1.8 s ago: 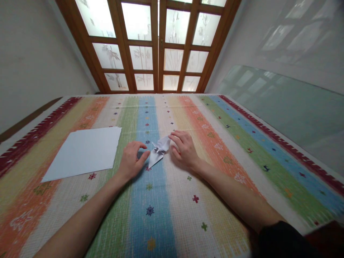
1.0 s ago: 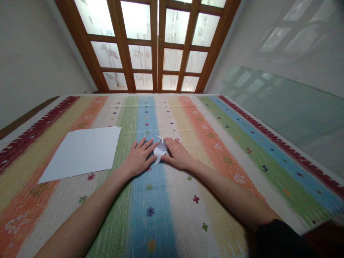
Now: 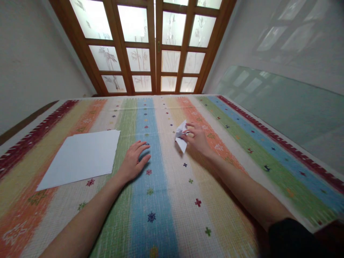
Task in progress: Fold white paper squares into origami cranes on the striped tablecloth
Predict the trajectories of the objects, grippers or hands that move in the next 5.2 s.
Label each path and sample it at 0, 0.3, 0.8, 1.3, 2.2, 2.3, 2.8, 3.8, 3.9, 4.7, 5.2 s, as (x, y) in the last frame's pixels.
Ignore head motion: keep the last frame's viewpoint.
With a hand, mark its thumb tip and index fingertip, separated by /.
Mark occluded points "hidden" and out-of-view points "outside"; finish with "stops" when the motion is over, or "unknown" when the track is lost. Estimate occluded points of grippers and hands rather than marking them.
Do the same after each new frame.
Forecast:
white origami crane: (181, 136) (211, 126) (213, 126) stops
white paper square: (83, 157) (83, 157) (83, 157) (83, 157) (83, 157) (83, 157) (79, 156) (90, 160) (89, 158) (91, 156) (110, 152)
left hand: (149, 155)/(149, 148) (149, 155)/(150, 149) (148, 155)/(150, 149) (130, 164)/(128, 149) (108, 174)/(109, 163) (108, 173)/(109, 164) (110, 174)/(110, 168) (116, 169)/(116, 174) (116, 170)/(116, 175) (115, 172)/(112, 178) (123, 172)/(119, 168)
right hand: (180, 134)/(181, 135) (210, 123)/(213, 125) (211, 124)/(214, 125) (211, 130)/(217, 123) (184, 159)/(181, 155) (184, 159)/(181, 156) (169, 164)/(164, 160) (120, 161)/(122, 162) (117, 162)/(121, 159) (118, 168)/(118, 167) (134, 155)/(134, 150)

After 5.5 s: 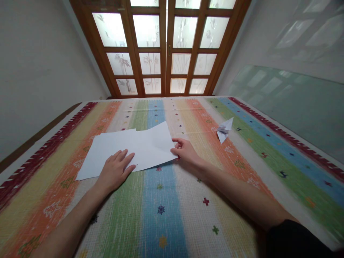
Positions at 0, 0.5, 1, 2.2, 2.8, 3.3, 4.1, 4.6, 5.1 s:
white paper square: (150, 148) (175, 151) (174, 160) (173, 161) (170, 163) stops
left hand: (133, 165)/(133, 155) (124, 161)/(122, 150) (156, 174)/(160, 158) (152, 168)/(159, 166) (150, 174)/(154, 180) (148, 163)/(135, 147) (176, 177)/(173, 160) (176, 175)/(173, 159) (174, 174)/(172, 159)
right hand: (172, 151)/(168, 141) (200, 153)/(194, 149) (199, 160)/(194, 150) (192, 192)/(186, 178) (193, 177)/(187, 176) (187, 163)/(186, 146) (187, 160)/(182, 154) stops

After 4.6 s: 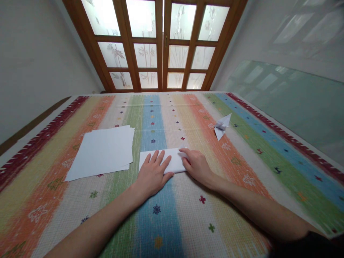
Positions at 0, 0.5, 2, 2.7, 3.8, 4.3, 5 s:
left hand: (172, 173)/(170, 157) (171, 172)/(169, 157) (171, 170)/(168, 155) (168, 169)/(163, 153) (149, 173)/(150, 158) (150, 174)/(149, 158) (166, 179)/(168, 172)
right hand: (184, 158)/(179, 152) (185, 158)/(179, 152) (174, 165)/(177, 137) (162, 162)/(160, 148) (166, 209)/(155, 177) (187, 201)/(178, 174) (181, 180)/(179, 179)

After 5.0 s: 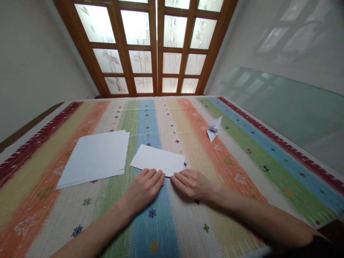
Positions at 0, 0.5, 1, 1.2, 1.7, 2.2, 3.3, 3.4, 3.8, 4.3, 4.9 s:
left hand: (161, 181)/(164, 175) (160, 182)/(159, 183) (156, 175)/(155, 178) (158, 169)/(154, 176) (158, 165)/(154, 170) (166, 170)/(170, 163) (169, 168)/(171, 159) (169, 168)/(171, 159) (169, 168)/(171, 158) (168, 170)/(171, 159) (166, 169)/(171, 158)
right hand: (176, 182)/(174, 181) (175, 186)/(172, 186) (178, 173)/(180, 175) (178, 168)/(181, 172) (178, 164)/(181, 168) (177, 165)/(181, 168) (179, 163)/(182, 166) (179, 162)/(182, 165) (187, 170)/(184, 165) (181, 181)/(177, 172) (173, 186)/(174, 173)

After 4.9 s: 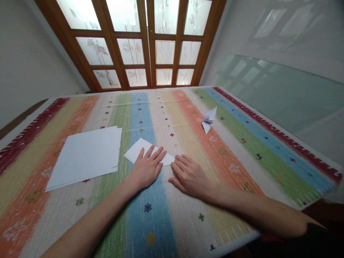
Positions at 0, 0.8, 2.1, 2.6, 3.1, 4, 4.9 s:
left hand: (162, 163)/(166, 152) (161, 165)/(165, 153) (144, 170)/(145, 173) (150, 170)/(146, 173) (147, 166)/(145, 170) (165, 166)/(170, 155) (140, 142)/(130, 133)
right hand: (169, 180)/(170, 167) (162, 188)/(164, 166) (173, 162)/(167, 157) (168, 159)/(169, 163) (166, 157)/(165, 152) (184, 157)/(177, 154) (175, 164)/(165, 161)

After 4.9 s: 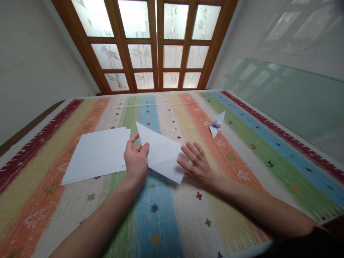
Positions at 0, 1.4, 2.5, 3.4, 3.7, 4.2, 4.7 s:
left hand: (149, 143)/(139, 134) (156, 168)/(161, 160) (152, 187)/(158, 169) (159, 175)/(161, 166) (168, 159)/(172, 153) (171, 164)/(170, 149) (171, 164)/(168, 148)
right hand: (181, 166)/(171, 163) (176, 155)/(180, 160) (176, 155)/(179, 159) (176, 155)/(179, 159) (176, 154)/(179, 158) stops

